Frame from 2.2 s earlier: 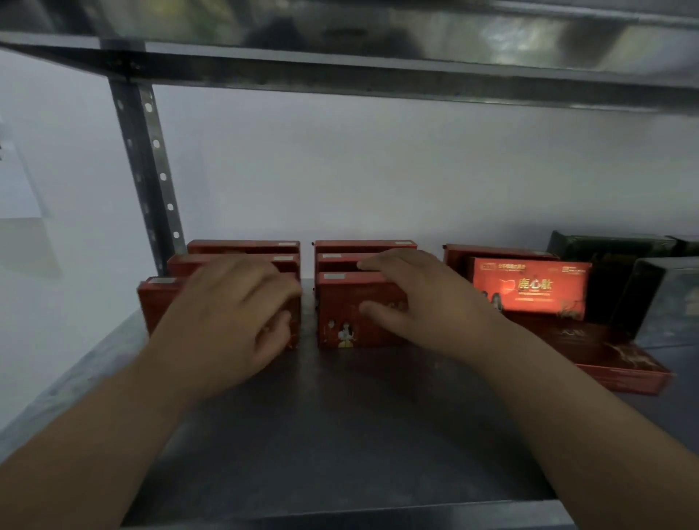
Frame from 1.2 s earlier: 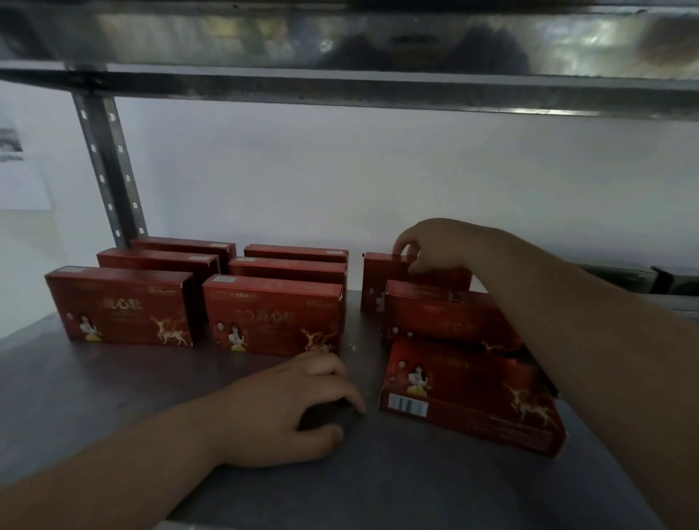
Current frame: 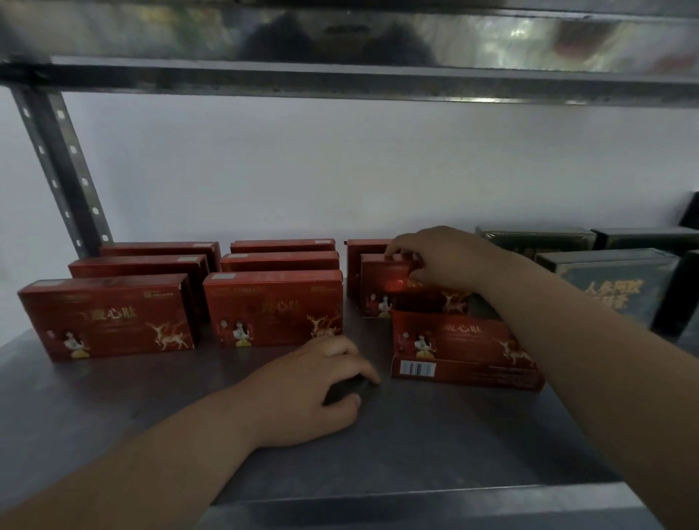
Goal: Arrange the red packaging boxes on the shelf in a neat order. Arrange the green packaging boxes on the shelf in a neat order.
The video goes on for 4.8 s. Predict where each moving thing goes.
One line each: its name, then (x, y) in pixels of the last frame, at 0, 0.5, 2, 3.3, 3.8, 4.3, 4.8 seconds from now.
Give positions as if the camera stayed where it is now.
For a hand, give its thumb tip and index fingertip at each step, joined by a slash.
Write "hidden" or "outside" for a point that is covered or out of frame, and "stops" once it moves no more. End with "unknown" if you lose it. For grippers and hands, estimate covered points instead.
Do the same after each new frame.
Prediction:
red packaging box: (415, 286) (403, 283) (397, 259) stops
red packaging box: (465, 348) (465, 348) (421, 306) (430, 312) stops
green packaging box: (647, 238) (647, 238) (647, 238) (647, 238) (647, 238) (647, 238) (635, 250)
left hand: (364, 398)/(385, 377) (362, 397)/(384, 378) (360, 429)/(375, 373) (422, 444)/(418, 383) (638, 432)/(610, 385) (582, 219)/(586, 207) (530, 243)/(529, 230)
right hand: (411, 275)/(387, 252) (404, 273)/(378, 249) (411, 336)/(402, 264) (517, 414)/(501, 382) outside/(680, 383) (696, 228)/(675, 218) (647, 252)/(624, 234)

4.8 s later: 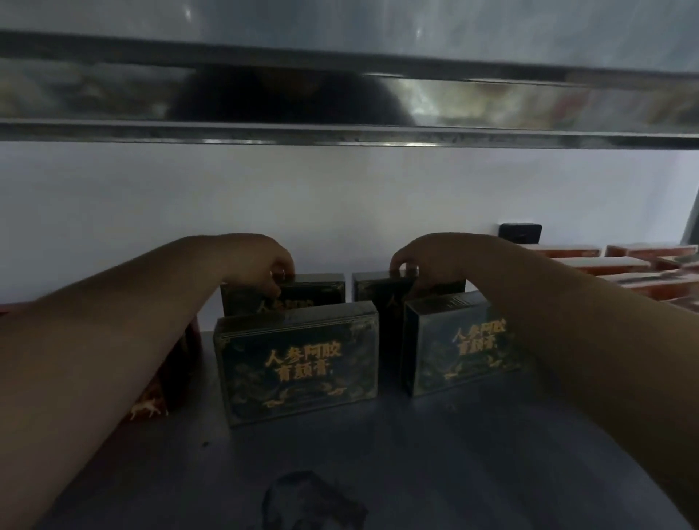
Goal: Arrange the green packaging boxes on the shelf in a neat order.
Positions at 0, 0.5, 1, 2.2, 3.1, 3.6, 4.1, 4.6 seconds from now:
green packaging box: (398, 295) (409, 289) (408, 288) (403, 287) (402, 269) stops
green packaging box: (300, 364) (300, 364) (300, 364) (300, 364) (303, 364) (284, 354) (294, 353) (297, 353)
green packaging box: (470, 342) (470, 342) (470, 342) (470, 342) (462, 336) (436, 327) stops
left hand: (279, 295)/(292, 277) (276, 289)/(290, 274) (274, 287)/(287, 275) (274, 288)/(285, 273) (344, 349)/(351, 288) (312, 348)/(319, 294) (319, 344)/(319, 294) (321, 353)/(317, 296)
right hand: (408, 296)/(394, 277) (417, 293)/(401, 270) (416, 290)/(400, 269) (415, 292)/(397, 269) (430, 341)/(406, 284) (404, 337)/(395, 285) (413, 335)/(402, 283) (410, 335)/(403, 283)

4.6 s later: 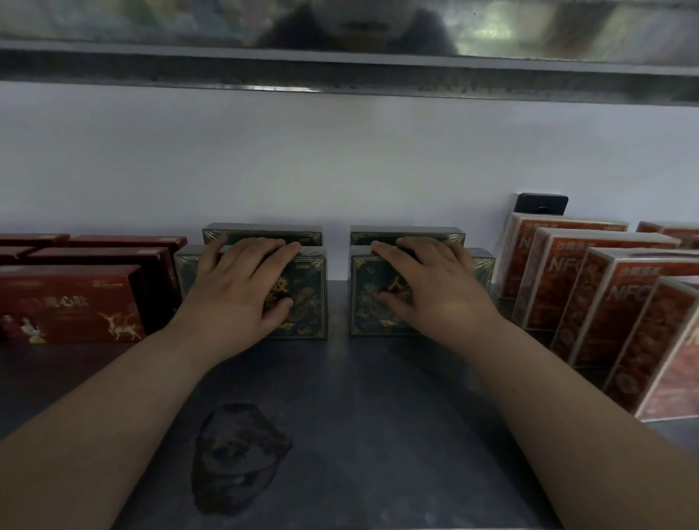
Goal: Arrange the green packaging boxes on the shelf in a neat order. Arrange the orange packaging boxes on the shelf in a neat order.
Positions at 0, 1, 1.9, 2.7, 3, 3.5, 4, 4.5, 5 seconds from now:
green packaging box: (253, 294) (225, 279) stops
green packaging box: (421, 292) (421, 315) stops
orange NFC box: (541, 227) (541, 227) (541, 227) (581, 227) (593, 226) (608, 225) outside stops
orange NFC box: (566, 258) (566, 258) (566, 258) (566, 258) (566, 258) (566, 258) (616, 244) (619, 244) (649, 243)
left hand: (286, 301)/(290, 246) (479, 244)/(487, 207) (567, 212)/(563, 198) (557, 227)/(564, 219) (559, 226)/(569, 223) (568, 227)/(568, 218) (641, 236)/(625, 228) (608, 250)/(596, 240) (611, 250)/(595, 235)
right hand: (382, 295)/(381, 241) (594, 234)/(560, 191) outside/(687, 216) outside/(670, 228) outside/(669, 230) outside/(665, 225) outside outside/(694, 239) outside/(689, 238)

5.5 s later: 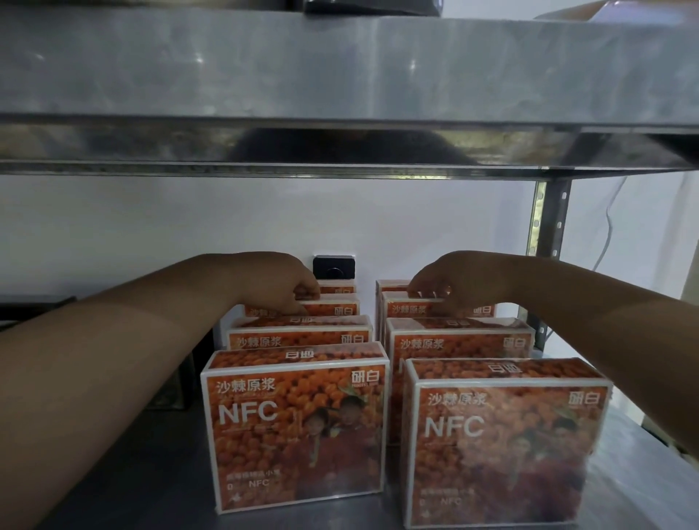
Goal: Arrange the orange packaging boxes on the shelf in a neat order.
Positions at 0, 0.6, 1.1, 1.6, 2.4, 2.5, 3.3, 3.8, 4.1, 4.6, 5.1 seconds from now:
orange NFC box: (303, 308) (352, 329) stops
orange NFC box: (505, 445) (505, 445) (505, 445) (505, 445) (505, 445) (505, 445) (490, 441) (494, 434) (489, 427) (482, 428) (484, 430)
left hand: (313, 313)/(322, 297) (327, 337)/(334, 313) (310, 342)/(326, 320) (308, 340)/(324, 315) (349, 318)/(349, 303) (361, 351)/(364, 318) (278, 407)/(273, 332) (247, 517)/(244, 432) (239, 502)/(239, 439) (245, 498)/(240, 430) (181, 388)/(189, 372)
right hand: (425, 310)/(408, 296) (447, 338)/(425, 317) (455, 335)/(434, 311) (454, 335)/(435, 314) (472, 338)/(453, 325) (477, 374)/(450, 341) (487, 428)/(489, 335) (523, 483)/(518, 420) (520, 474)/(522, 417) (518, 474)/(517, 424) (570, 386)/(573, 325)

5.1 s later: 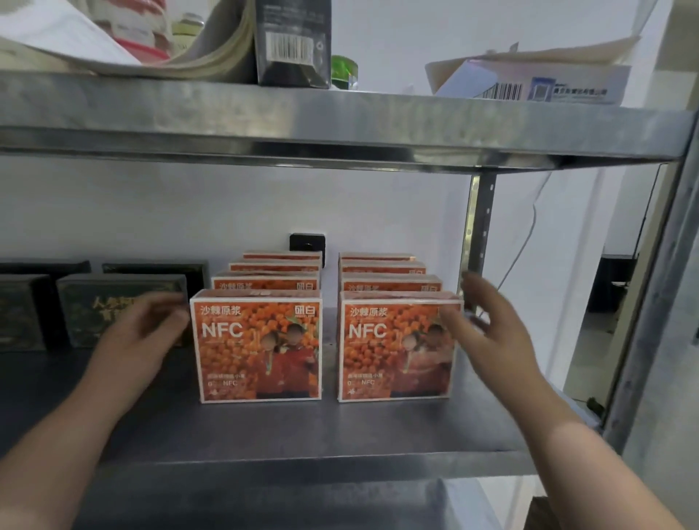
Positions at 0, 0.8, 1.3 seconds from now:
left hand: (186, 313)/(192, 299) (270, 283)/(282, 273) (271, 282)/(282, 271)
right hand: (439, 307)/(456, 274) (392, 286)/(373, 271) (390, 287)/(371, 270)

